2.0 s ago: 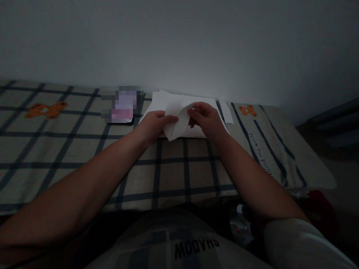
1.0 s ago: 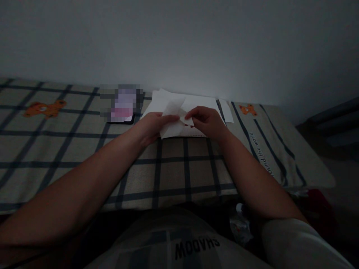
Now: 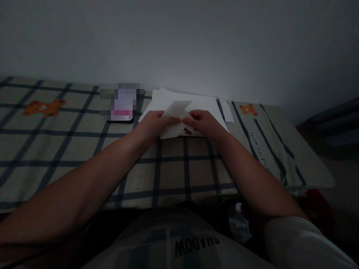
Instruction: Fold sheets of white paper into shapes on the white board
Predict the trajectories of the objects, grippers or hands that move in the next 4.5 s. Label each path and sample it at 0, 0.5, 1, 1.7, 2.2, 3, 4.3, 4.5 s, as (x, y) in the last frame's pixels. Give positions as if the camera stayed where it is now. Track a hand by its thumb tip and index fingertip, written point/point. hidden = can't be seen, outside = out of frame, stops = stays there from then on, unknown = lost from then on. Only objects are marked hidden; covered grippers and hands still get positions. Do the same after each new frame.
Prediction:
folded white paper pinwheel: (177, 119) (175, 114) (175, 115) (179, 119) (188, 112) (184, 114) (181, 116) (181, 116)
left hand: (182, 120)/(179, 120) (181, 116)/(177, 116) (180, 116)/(178, 115) (181, 121)/(175, 123) (171, 115)/(181, 103) (173, 105)/(174, 112) (179, 113)/(175, 116) (177, 108)/(172, 116)
right hand: (181, 120)/(183, 123) (182, 113)/(189, 118) (185, 111)/(187, 116) (182, 118)/(183, 120) (195, 105)/(195, 106) (190, 108)/(194, 112) (179, 115)/(180, 116) (180, 115)/(180, 115)

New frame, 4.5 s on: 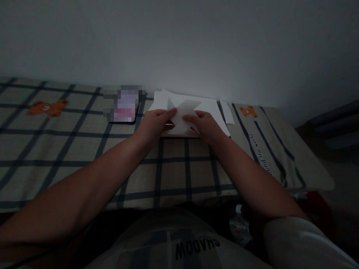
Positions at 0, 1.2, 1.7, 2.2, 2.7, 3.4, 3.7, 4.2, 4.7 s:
folded white paper pinwheel: (182, 117) (184, 122) (181, 120) (179, 117) (178, 117) (180, 107) (180, 114) (181, 122) (179, 120)
right hand: (181, 117)/(182, 117) (182, 120)/(183, 117) (184, 114)/(185, 116) (184, 116)/(184, 118) (185, 116)/(186, 119) (190, 109)/(191, 114) (198, 107)/(197, 107) (186, 119)/(189, 122) (187, 115)/(189, 119)

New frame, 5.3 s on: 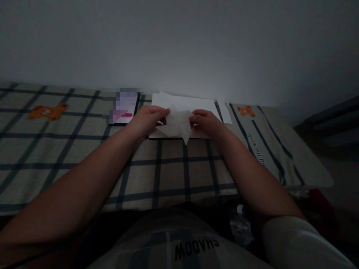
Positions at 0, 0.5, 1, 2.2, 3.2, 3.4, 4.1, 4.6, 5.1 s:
folded white paper pinwheel: (179, 123) (182, 117) (180, 114) (181, 114) (183, 110) (194, 107) (216, 109) (228, 109) (220, 111)
left hand: (170, 109)/(167, 118) (168, 107)/(169, 110) (168, 109)/(167, 108) (173, 112)/(170, 114) (174, 111)/(172, 111) (173, 111)/(171, 112) (177, 121)/(176, 122) (177, 122)/(177, 122) (184, 138)/(185, 126)
right hand: (187, 118)/(191, 122) (194, 109)/(198, 114) (194, 109)/(194, 113) (189, 112)/(188, 115) (191, 112)/(191, 111) (201, 106)/(202, 106) unknown

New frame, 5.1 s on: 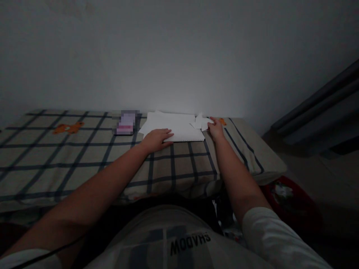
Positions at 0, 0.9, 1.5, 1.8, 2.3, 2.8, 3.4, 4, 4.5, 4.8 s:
folded white paper pinwheel: (201, 123) (189, 118) (186, 121) (186, 120) stops
white paper sheet with diagonal fold: (173, 128) (168, 123) (166, 125) (165, 125) (167, 121) (161, 118) (152, 113) (155, 112) (153, 117) (150, 116)
left hand: (172, 143)/(173, 135) (164, 131)/(165, 131) (163, 134)/(165, 130) (162, 132)/(165, 129) (166, 128)/(167, 126) (169, 134)/(171, 129) (159, 121)/(155, 115) (144, 112)/(150, 113) (150, 120)/(150, 117) (150, 118)/(148, 113)
right hand: (208, 124)/(209, 118) (198, 119)/(197, 114) (196, 121)/(195, 118) (195, 121)/(195, 118) (170, 127)/(165, 125) (171, 123)/(171, 127) (167, 129)/(163, 128) (171, 129)/(167, 127) (173, 127)/(167, 127) (161, 142)/(158, 131)

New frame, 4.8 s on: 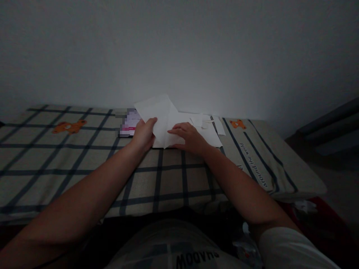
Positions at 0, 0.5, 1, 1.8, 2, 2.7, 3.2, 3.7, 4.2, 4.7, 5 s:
white paper sheet with diagonal fold: (162, 120) (165, 119) (167, 119) (172, 118) (170, 117) (172, 122) (171, 121) (171, 122) stops
left hand: (159, 118)/(157, 112) (162, 121)/(159, 112) (159, 118)/(160, 112) (174, 124)/(171, 118) (172, 124)/(169, 118) (169, 123)/(167, 121) (167, 122)/(166, 122) (168, 121)/(166, 121) (169, 122)/(166, 120) (171, 123)/(167, 121) (172, 124)/(169, 122)
right hand: (171, 147)/(168, 133) (174, 143)/(171, 139) (177, 132)/(179, 134) (182, 125)/(186, 125) (181, 126)/(188, 118) (180, 128)/(186, 136) (181, 128)/(185, 135) (181, 126)/(185, 135) (183, 125)/(187, 136) (183, 124)/(185, 131) (183, 124)/(186, 131)

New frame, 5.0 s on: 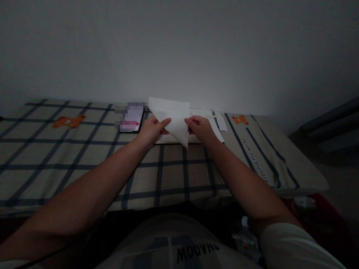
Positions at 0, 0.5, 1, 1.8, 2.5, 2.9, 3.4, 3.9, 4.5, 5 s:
left hand: (172, 119)/(169, 117) (171, 119)/(168, 117) (172, 119)/(169, 117) (169, 116)/(167, 117) (169, 117)/(167, 117) (169, 116)/(167, 117) (166, 113)/(163, 118) (162, 113)/(157, 116) (162, 109)/(160, 116) (168, 116)/(165, 123)
right hand: (184, 119)/(187, 126) (182, 120)/(186, 124) (184, 120)/(185, 125) (185, 119)/(186, 123) (185, 119)/(186, 122) (186, 118)/(187, 122) (187, 117)/(189, 121) (187, 117)/(189, 121) (189, 116)/(190, 119) (186, 117)/(186, 121)

